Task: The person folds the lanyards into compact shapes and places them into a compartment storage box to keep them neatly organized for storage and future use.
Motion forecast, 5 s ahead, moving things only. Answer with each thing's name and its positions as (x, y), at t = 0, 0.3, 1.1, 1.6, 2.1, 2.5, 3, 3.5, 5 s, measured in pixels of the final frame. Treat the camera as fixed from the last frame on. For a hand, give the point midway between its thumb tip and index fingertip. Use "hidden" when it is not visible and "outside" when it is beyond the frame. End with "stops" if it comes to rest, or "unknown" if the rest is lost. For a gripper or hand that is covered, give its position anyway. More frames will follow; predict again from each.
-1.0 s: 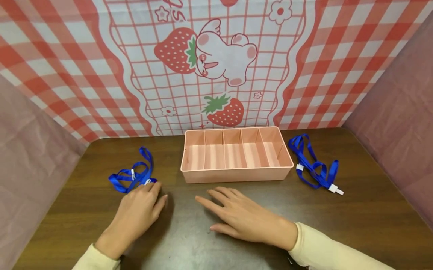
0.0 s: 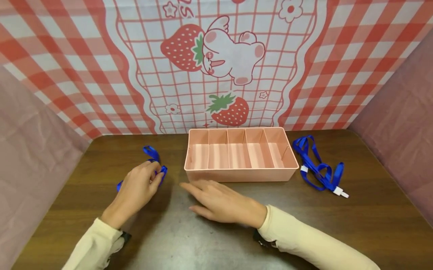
blue lanyard with white clip: (157, 170) (160, 167) (167, 157) (168, 153) (188, 160) (209, 169) (228, 169) (243, 176) (240, 155)
blue lanyard with white clip: (149, 157) (159, 176) (174, 181) (172, 180) (174, 175) (174, 189) stops
left hand: (166, 174) (164, 161) (166, 147) (155, 144) (183, 152) (217, 158) (229, 171) (252, 165) (211, 136)
right hand: (189, 196) (179, 178) (174, 154) (187, 161) (205, 155) (215, 164) (237, 163) (249, 154) (250, 163)

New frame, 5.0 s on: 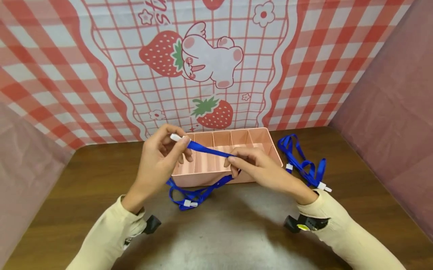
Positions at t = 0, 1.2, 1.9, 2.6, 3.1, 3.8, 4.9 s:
blue lanyard with white clip: (218, 156) (210, 194) (213, 182) (215, 181) (217, 180) (210, 215) (219, 181)
left hand: (192, 139) (172, 202) (155, 190) (154, 181) (151, 178) (192, 178) (163, 152)
right hand: (233, 164) (225, 189) (244, 183) (257, 178) (253, 185) (188, 187) (239, 196)

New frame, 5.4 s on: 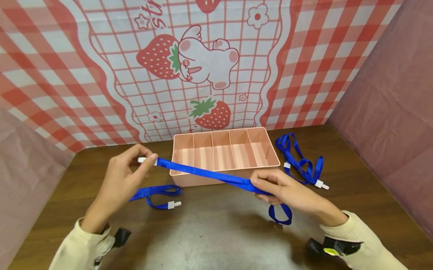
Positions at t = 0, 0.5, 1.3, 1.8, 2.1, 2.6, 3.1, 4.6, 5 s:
blue lanyard with white clip: (222, 178) (212, 176) (209, 169) (214, 164) (214, 162) (214, 166) (221, 169) (216, 174) (215, 176)
left hand: (160, 157) (151, 157) (132, 151) (126, 150) (126, 149) (124, 150) (125, 149) (136, 173) (131, 174)
right hand: (257, 187) (258, 188) (282, 186) (300, 178) (295, 163) (300, 175) (309, 180) (312, 168) (310, 169)

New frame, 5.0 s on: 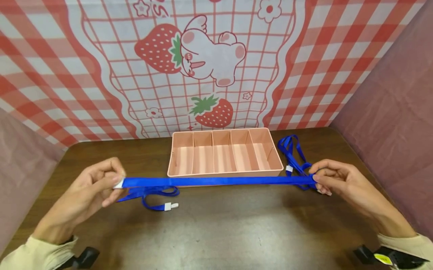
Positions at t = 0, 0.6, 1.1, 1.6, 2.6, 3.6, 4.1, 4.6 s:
blue lanyard with white clip: (216, 181) (205, 190) (203, 198) (207, 192) (209, 206) (214, 200) (195, 172) (181, 171)
left hand: (127, 177) (109, 206) (103, 199) (131, 174) (188, 155) (200, 141) (166, 114) (119, 109)
right hand: (317, 175) (313, 173) (312, 175) (319, 171) (286, 221) (208, 197) (217, 206) (233, 214)

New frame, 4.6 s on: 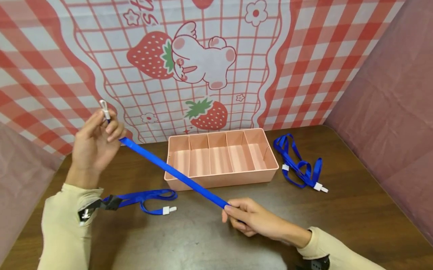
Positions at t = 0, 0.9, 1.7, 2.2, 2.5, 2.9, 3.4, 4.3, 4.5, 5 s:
blue lanyard with white clip: (176, 173) (184, 185) (215, 214) (226, 219) (227, 212) (222, 204) (223, 203) (232, 199) (232, 198) (229, 195)
left hand: (113, 115) (114, 161) (207, 207) (238, 209) (239, 209) (239, 201) (240, 208) (233, 203) (230, 202) (217, 199)
right hand: (229, 214) (260, 193) (249, 203) (243, 210) (243, 211) (243, 205) (244, 199) (250, 195) (253, 194) (260, 192)

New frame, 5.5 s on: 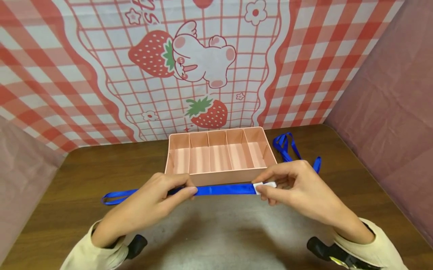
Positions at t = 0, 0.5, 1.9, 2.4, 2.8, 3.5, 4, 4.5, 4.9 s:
blue lanyard with white clip: (223, 190) (218, 189) (218, 213) (221, 203) (223, 205) (225, 217) (223, 216) (222, 216) (226, 204)
left hand: (199, 194) (188, 196) (178, 241) (199, 209) (208, 205) (226, 216) (226, 216) (235, 214) (224, 200)
right hand: (260, 186) (262, 184) (260, 190) (254, 194) (249, 199) (232, 209) (229, 213) (236, 207) (245, 199)

